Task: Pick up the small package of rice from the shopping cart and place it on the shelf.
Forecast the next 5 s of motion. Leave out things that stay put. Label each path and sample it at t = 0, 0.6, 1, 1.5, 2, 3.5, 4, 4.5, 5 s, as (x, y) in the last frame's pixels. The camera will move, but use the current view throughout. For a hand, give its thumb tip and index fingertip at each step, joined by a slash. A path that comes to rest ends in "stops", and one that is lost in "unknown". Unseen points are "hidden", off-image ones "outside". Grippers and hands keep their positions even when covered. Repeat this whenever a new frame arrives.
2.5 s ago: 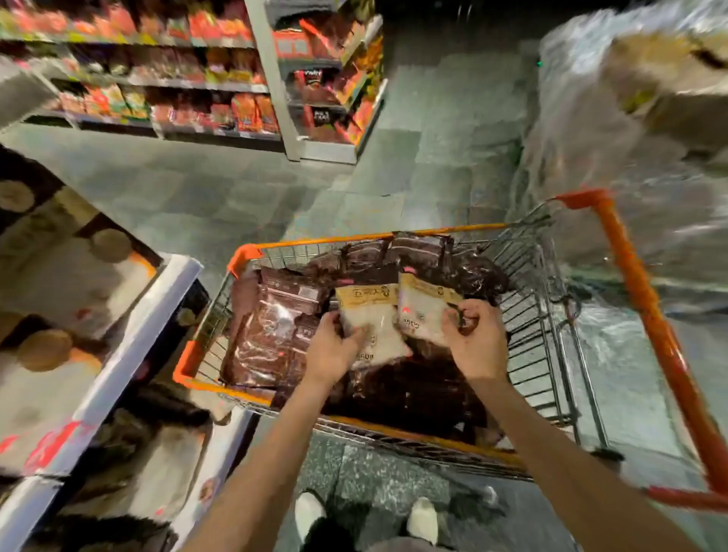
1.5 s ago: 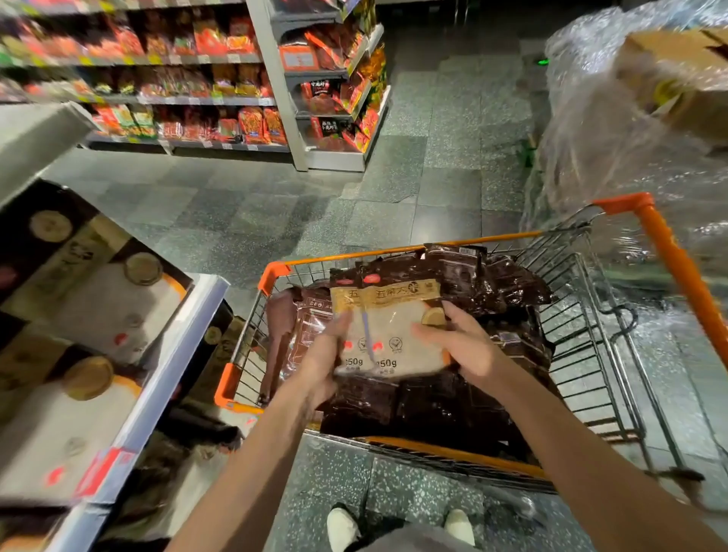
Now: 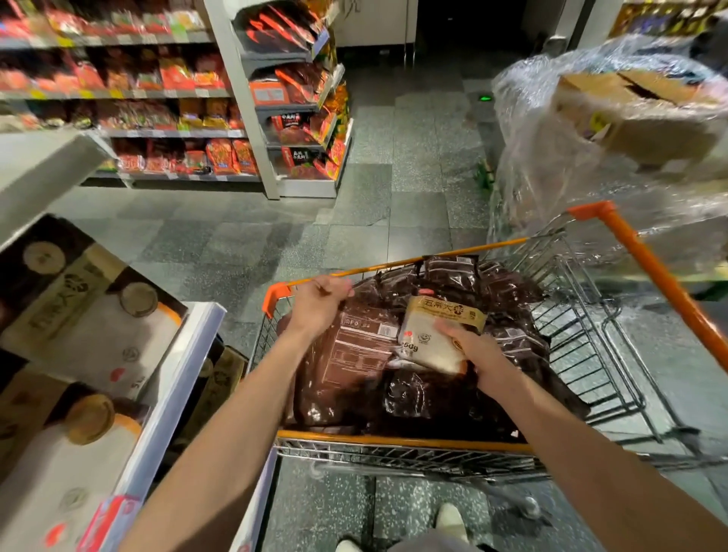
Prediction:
small brown and gold rice packet: (440, 330) (435, 356) (452, 364) (442, 369) (436, 353) (470, 315) (316, 198) hidden hidden
small brown and gold rice packet: (358, 347) (361, 366) (356, 354) (357, 352) (360, 349) (390, 333) (154, 241) hidden hidden
left hand: (347, 281)/(353, 293) (375, 348)/(346, 333) (369, 392)/(369, 393) (359, 363)/(320, 351) (358, 322)/(332, 324) (405, 342)/(397, 347) (166, 244)/(163, 250) unknown
right hand: (431, 326)/(440, 333) (427, 347)/(435, 352) (448, 353)/(459, 361) (435, 359)/(443, 364) (427, 347)/(436, 351) (464, 306)/(466, 311) (308, 203)/(303, 188) unknown

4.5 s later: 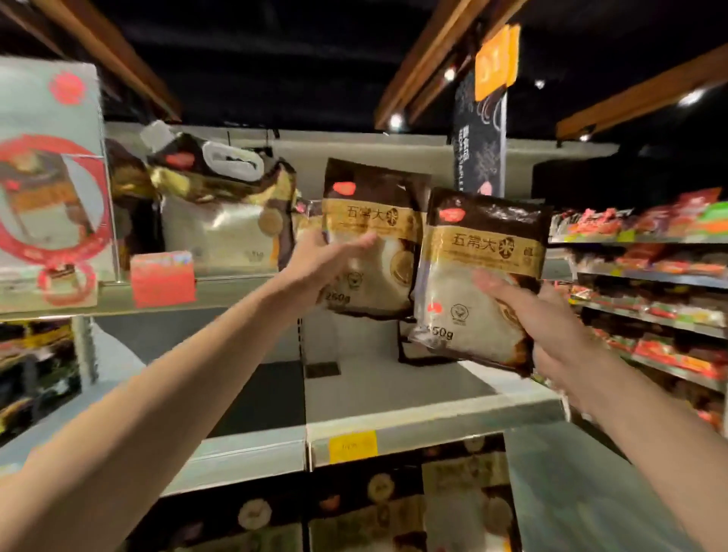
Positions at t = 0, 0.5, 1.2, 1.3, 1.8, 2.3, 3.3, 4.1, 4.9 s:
small brown and gold rice packet: (480, 281) (414, 189) (386, 214) (386, 218) (392, 221) (389, 217) (388, 201) (392, 224) (393, 224)
small brown and gold rice packet: hidden hidden hidden hidden hidden hidden (346, 213) (349, 221) (359, 225)
small brown and gold rice packet: (371, 240) (331, 189) (328, 208) (327, 219) (320, 224) (318, 225) (324, 215) stops
left hand: (375, 240)/(368, 238) (335, 191)/(331, 189) (329, 209)/(319, 207) (327, 220)/(317, 218) (319, 241)/(322, 214) (315, 251)/(312, 244) (348, 209)/(339, 216) (346, 220)/(337, 226) (364, 247)/(338, 209)
right hand: (474, 277)/(474, 267) (412, 183)/(422, 182) (378, 215)/(385, 210) (377, 219)/(385, 216) (381, 220)/(394, 221) (379, 216)/(386, 217) (388, 198)/(394, 205) (392, 226)/(400, 230) (388, 252)/(402, 250)

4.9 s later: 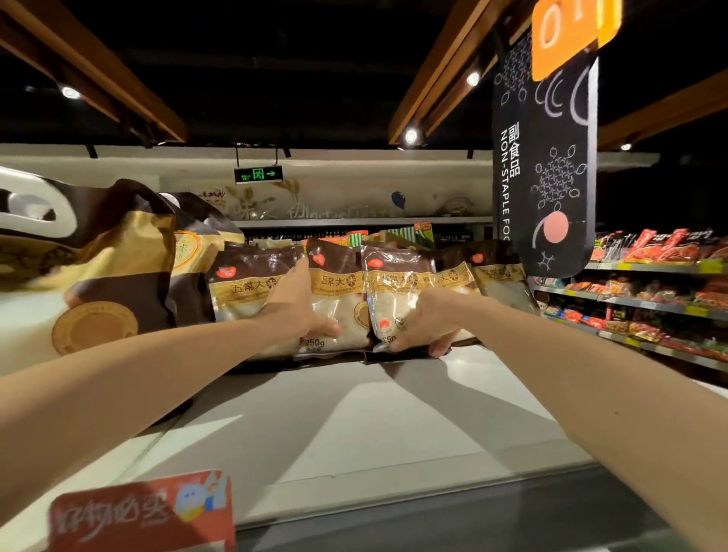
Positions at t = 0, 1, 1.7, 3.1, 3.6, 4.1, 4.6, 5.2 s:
left hand: (348, 334)/(307, 264) (330, 345)/(330, 329) (458, 353)/(452, 348) unknown
right hand: (390, 344)/(417, 334) (399, 338)/(409, 336) (533, 285)/(527, 254) unknown

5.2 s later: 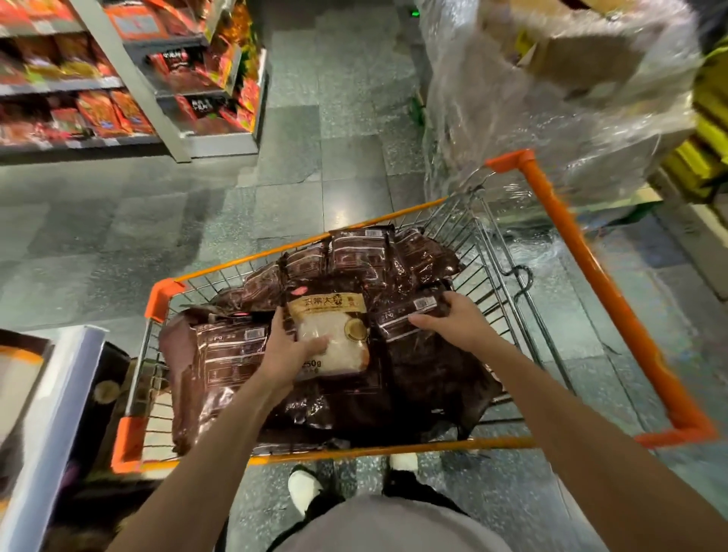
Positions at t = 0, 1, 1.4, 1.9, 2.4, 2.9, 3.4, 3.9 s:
small brown and gold rice packet: (414, 324) (316, 331) (309, 333) (309, 332) (300, 339) (293, 344) (92, 315) hidden
small brown and gold rice packet: (362, 259) (362, 259) (361, 264) (338, 252) (350, 326) (344, 316) (193, 264) hidden
left hand: (328, 345)/(291, 307) (321, 309)/(295, 318) (307, 314)/(285, 327) (256, 306)/(308, 316) (310, 317)/(309, 323) (329, 365)/(313, 346) (102, 294)/(115, 291) unknown
right hand: (401, 315)/(425, 306) (373, 272)/(384, 261) (346, 241)/(381, 237) (351, 249)/(343, 228) (364, 313)/(403, 320) (345, 328)/(352, 305) (186, 280)/(177, 263) unknown

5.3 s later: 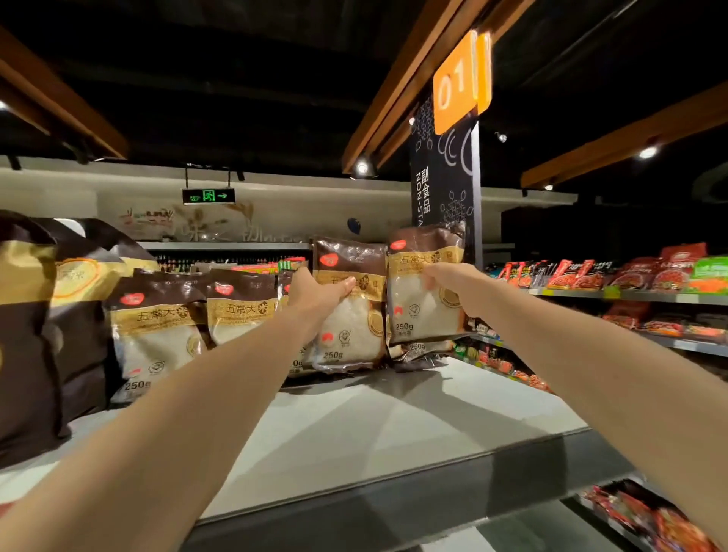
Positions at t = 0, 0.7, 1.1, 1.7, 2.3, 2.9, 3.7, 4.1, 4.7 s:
small brown and gold rice packet: hidden hidden hidden hidden hidden (338, 333) (356, 318) (356, 328) (357, 335)
small brown and gold rice packet: (348, 305) (344, 318) (345, 319) (345, 319) (363, 287) (372, 327) (394, 281) (398, 288) (394, 293)
small brown and gold rice packet: (425, 285) (417, 305) (419, 312) (415, 317) (431, 321) (445, 333) stops
left hand: (356, 277)/(310, 269) (346, 290)/(305, 279) (349, 292)/(307, 282) (349, 294)/(309, 285) (370, 262)/(331, 265) (374, 282)/(336, 294) (349, 308)/(344, 312) (364, 334)/(311, 273) (372, 367)/(347, 324)
right hand: (426, 281)/(432, 285) (432, 316)/(434, 309) (447, 305)/(443, 307) (436, 326)/(450, 326) (417, 309)/(430, 323) (383, 335)/(397, 338) (405, 293)/(411, 293) (409, 299)/(417, 299) (406, 304)/(412, 304)

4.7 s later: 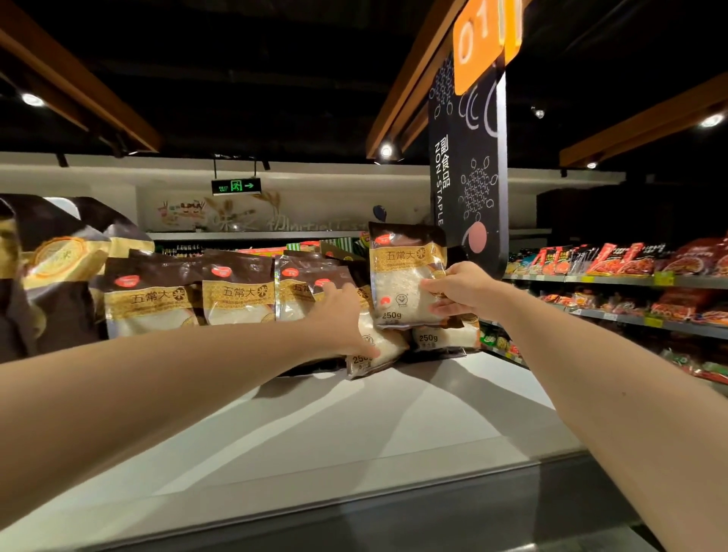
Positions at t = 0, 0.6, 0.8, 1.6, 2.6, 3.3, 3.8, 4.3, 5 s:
small brown and gold rice packet: (362, 321) (367, 305) (365, 308) (360, 311) (362, 307) (348, 306) (348, 306) hidden hidden
small brown and gold rice packet: (407, 275) (415, 270) (415, 271) (432, 309) (436, 307) (433, 307) (433, 307) hidden hidden
left hand: (379, 357)/(353, 308) (363, 343)/(360, 302) (366, 344)/(362, 311) (342, 350)/(355, 331) (349, 356)/(360, 337) (404, 384)/(402, 384) outside unknown
right hand: (419, 287)/(427, 287) (425, 283)/(433, 284) (426, 284)/(433, 285) (435, 339)/(447, 337) (451, 365)/(448, 360) (558, 301)/(545, 293) outside unknown

